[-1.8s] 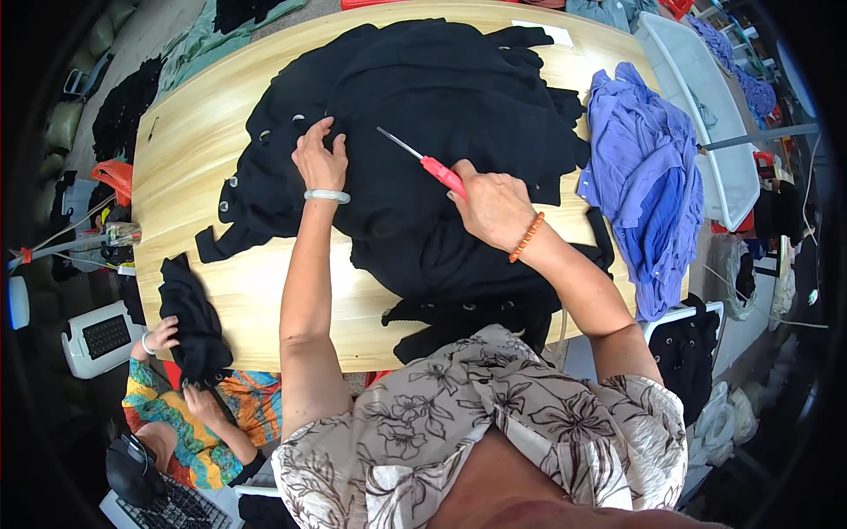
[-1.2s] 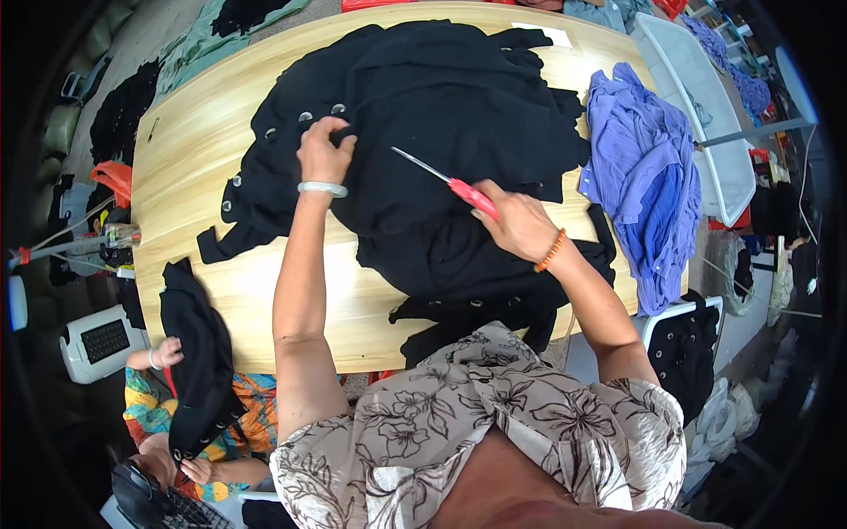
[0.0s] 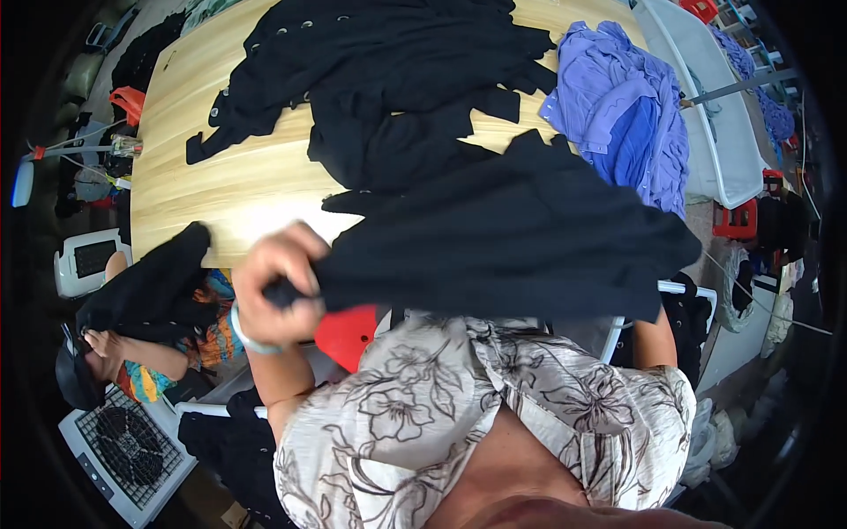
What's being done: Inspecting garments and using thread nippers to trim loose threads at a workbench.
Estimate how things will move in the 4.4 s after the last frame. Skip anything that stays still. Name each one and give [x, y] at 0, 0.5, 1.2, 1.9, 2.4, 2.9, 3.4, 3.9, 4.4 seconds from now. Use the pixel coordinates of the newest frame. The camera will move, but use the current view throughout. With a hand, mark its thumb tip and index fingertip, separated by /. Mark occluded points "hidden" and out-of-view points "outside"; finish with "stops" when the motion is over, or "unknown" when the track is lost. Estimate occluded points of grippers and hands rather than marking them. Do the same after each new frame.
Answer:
pink air blow gun with metal nozzle: hidden [571, 197] [406, 101] [430, 81] [444, 70] [482, 69] [531, 21] [501, 46] [433, 54]
black buttoned cardigan: [503, 245] [444, 208] stops
black buttoned cardigan: [397, 132] [383, 120] [335, 115] [373, 30] [383, 47] [402, 46] [399, 45] [389, 43] [400, 34]
left hand: [319, 302]/[307, 276] [347, 153]/[310, 146] [256, 101]/[268, 72] outside [325, 73]/[337, 32] [316, 16]/outside [288, 9]/outside [326, 34]/[331, 17] [356, 29]/[355, 14]
right hand: [586, 273]/[584, 259] [577, 206]/[580, 185] [402, 154]/[412, 114] outside [444, 102]/[459, 70] [473, 100]/[494, 75] [534, 42]/[545, 37] [502, 59]/[510, 42] [440, 66]/[441, 49]

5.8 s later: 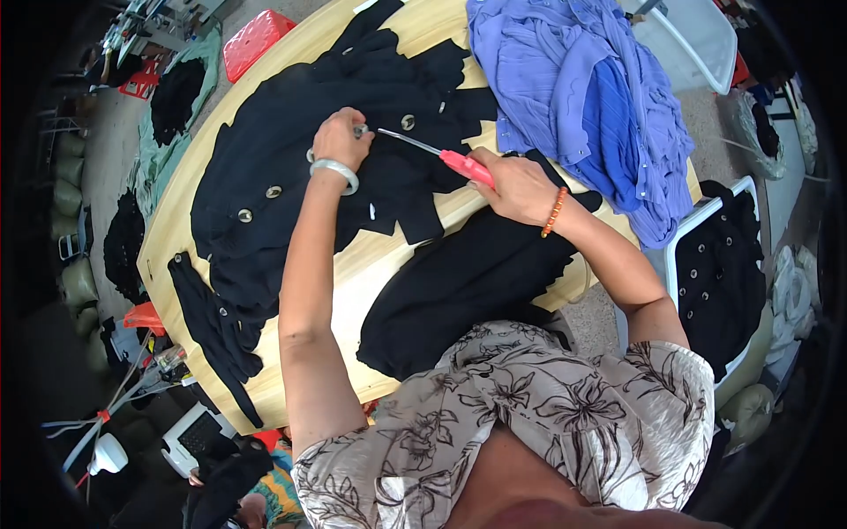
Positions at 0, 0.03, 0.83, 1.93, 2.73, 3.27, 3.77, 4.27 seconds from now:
pink air blow gun with metal nozzle: [464, 165] [463, 165] [498, 175] [490, 185] [291, 177] [281, 141] [283, 170] [296, 225]
black buttoned cardigan: [364, 165] [368, 163] [374, 146] [319, 186] [310, 195] [297, 203] [306, 204] [311, 199]
left hand: [369, 134]/[359, 122] [370, 136]/[360, 124] [403, 126]/[403, 119] [250, 232]/[234, 222] [254, 208]/[249, 203] [284, 245]/[267, 226] [295, 283]/[291, 263] [309, 272]/[303, 261]
right hand: [475, 184]/[474, 159] [474, 185]/[474, 160] [511, 189]/[511, 171] [484, 199]/[497, 200] [308, 190]/[319, 179] [297, 164]/[296, 155] [313, 198]/[312, 177] [340, 242]/[340, 223]

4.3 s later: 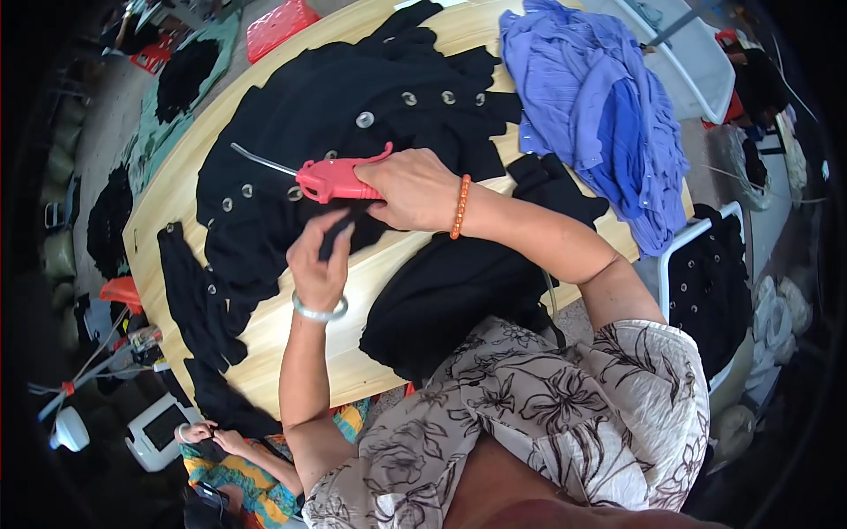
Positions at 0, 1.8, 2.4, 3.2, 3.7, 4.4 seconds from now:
pink air blow gun with metal nozzle: [333, 179] [542, 118] [477, 124] [358, 193] [373, 185] [384, 170]
black buttoned cardigan: [357, 152] [381, 152] [370, 157] [363, 160] [359, 164] [376, 168]
left hand: [341, 227]/[339, 214] [473, 125]/[475, 96] [461, 131]/[464, 102] [272, 202]/[257, 187] [295, 164]/[286, 155] [285, 164]/[283, 161]
right hand: [377, 203]/[380, 184] [551, 132]/[553, 116] [490, 138]/[493, 117] [383, 202]/[386, 182] [393, 196]/[396, 178] [403, 185]/[411, 167]

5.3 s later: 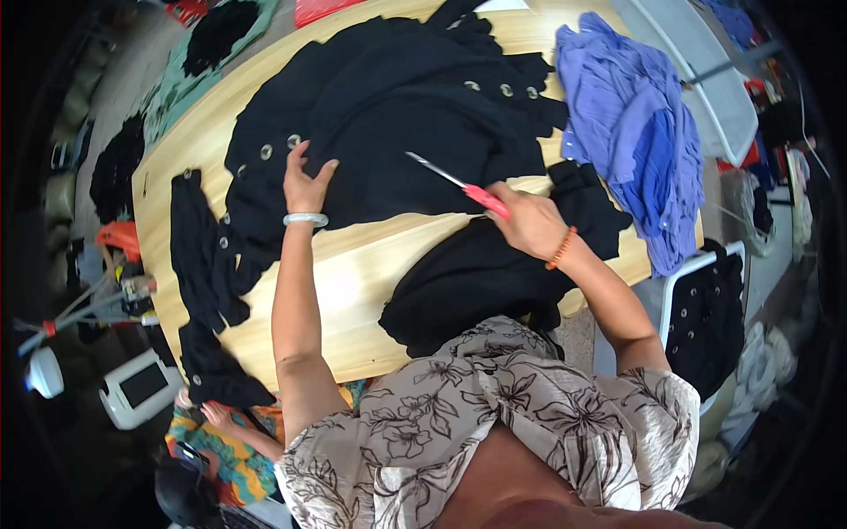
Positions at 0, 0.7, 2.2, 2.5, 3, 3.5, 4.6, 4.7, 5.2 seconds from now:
pink air blow gun with metal nozzle: [484, 200] hidden [661, 186] [486, 86] [449, 56] [569, 99] [456, 224] [468, 218] [505, 218]
black buttoned cardigan: [417, 159] [532, 283] [497, 213] [469, 247] [489, 271] stops
black buttoned cardigan: hidden [367, 137] [367, 137] [367, 137] [331, 146] [417, 162] [419, 173] [416, 174] [417, 167]
left hand: [332, 159]/[304, 143] [508, 476]/[508, 470] [372, 199]/[359, 171] [533, 291]/[539, 252] [310, 191]/[299, 174] [349, 199]/[353, 178] [364, 217]/[359, 211] [384, 199]/[374, 185] [421, 179]/[411, 164]
right hand: [492, 213]/[492, 197] [519, 263]/[514, 249] [658, 205]/[663, 206] [487, 111]/[504, 103] [455, 78]/[466, 72] [577, 111]/[588, 111] [469, 233]/[464, 214] [480, 227]/[475, 208] [517, 228]/[510, 208]

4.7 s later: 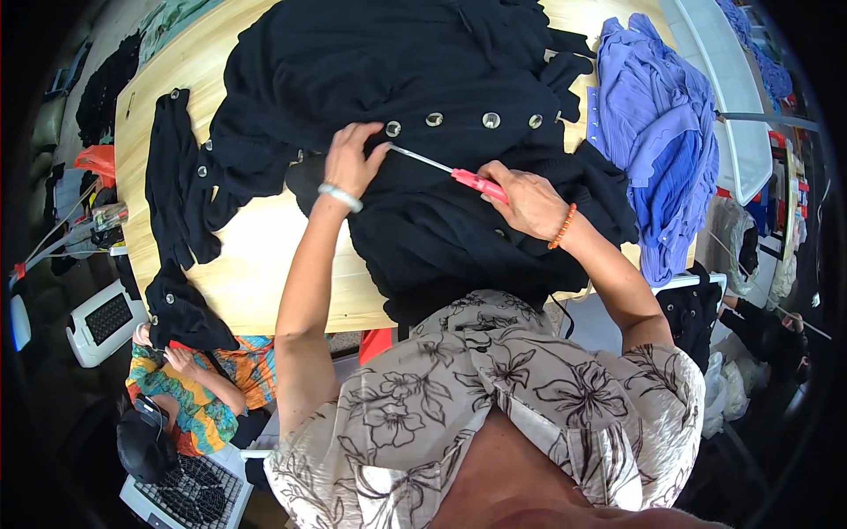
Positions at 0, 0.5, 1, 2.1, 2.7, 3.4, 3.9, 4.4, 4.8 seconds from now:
pink air blow gun with metal nozzle: [478, 184] [518, 193] [560, 192] [619, 221] [584, 186] [524, 138] [533, 144] [540, 148] [544, 151]
black buttoned cardigan: [430, 126] [435, 118] [467, 117] [430, 116] [422, 127] [449, 180] [608, 109] [578, 169] [462, 191]
left hand: [387, 145]/[380, 128] [433, 131]/[426, 114] [487, 135]/[489, 115] [549, 136]/[550, 128] [335, 142]/[340, 124] [417, 172]/[431, 142] [508, 8]/outside [322, 165]/[353, 113] [349, 230]/[326, 209]
right hand: [490, 196]/[488, 175] [528, 207]/[526, 184] [566, 209]/[569, 191] [619, 234]/[624, 227] [577, 193]/[591, 197] [521, 207]/[514, 167] [778, 201]/[776, 190] [663, 40]/[672, 16] [536, 206]/[560, 158]

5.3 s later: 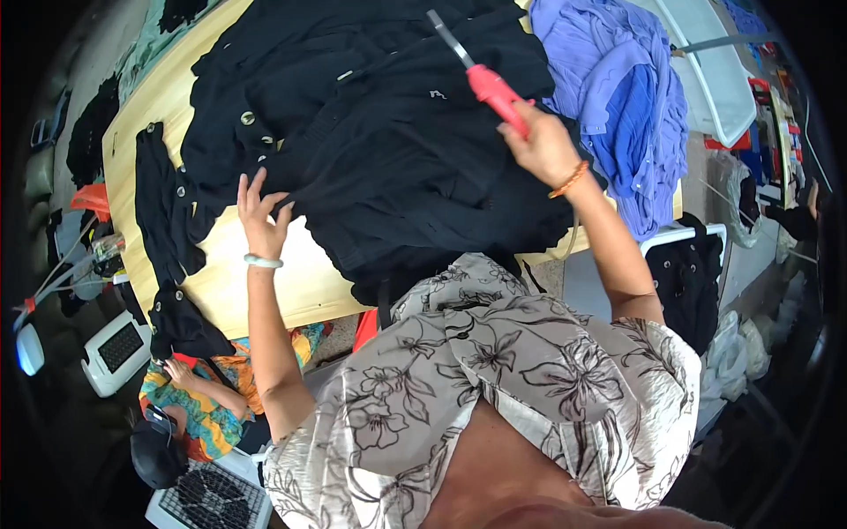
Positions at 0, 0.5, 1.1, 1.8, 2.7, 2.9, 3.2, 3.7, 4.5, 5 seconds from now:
pink air blow gun with metal nozzle: [496, 95] [477, 125] [539, 93] [611, 164] [611, 220] [575, 217] [591, 213] [552, 228] [566, 157] [495, 114]
black buttoned cardigan: [410, 165] [417, 179] [426, 178] [471, 174] [437, 198] [451, 188] [443, 196] [447, 196] [428, 166] [430, 193]
left hand: [285, 205]/[284, 197] [284, 192]/[283, 187] [270, 206]/[272, 198] [505, 230]/[521, 204] [532, 205]/[550, 177] [531, 207]/[550, 181] [534, 207]/[553, 179] [382, 209]/[364, 186] [386, 113]/[384, 102] [391, 221]/[354, 174]
right hand: [505, 128]/[510, 115] [485, 157]/[496, 122] [537, 128]/[539, 121] [627, 182]/[635, 171] [626, 232]/[625, 225] [594, 231]/[595, 218] [605, 224]/[608, 214] [571, 234]/[564, 220] [568, 169]/[564, 148] [501, 132]/[499, 111]

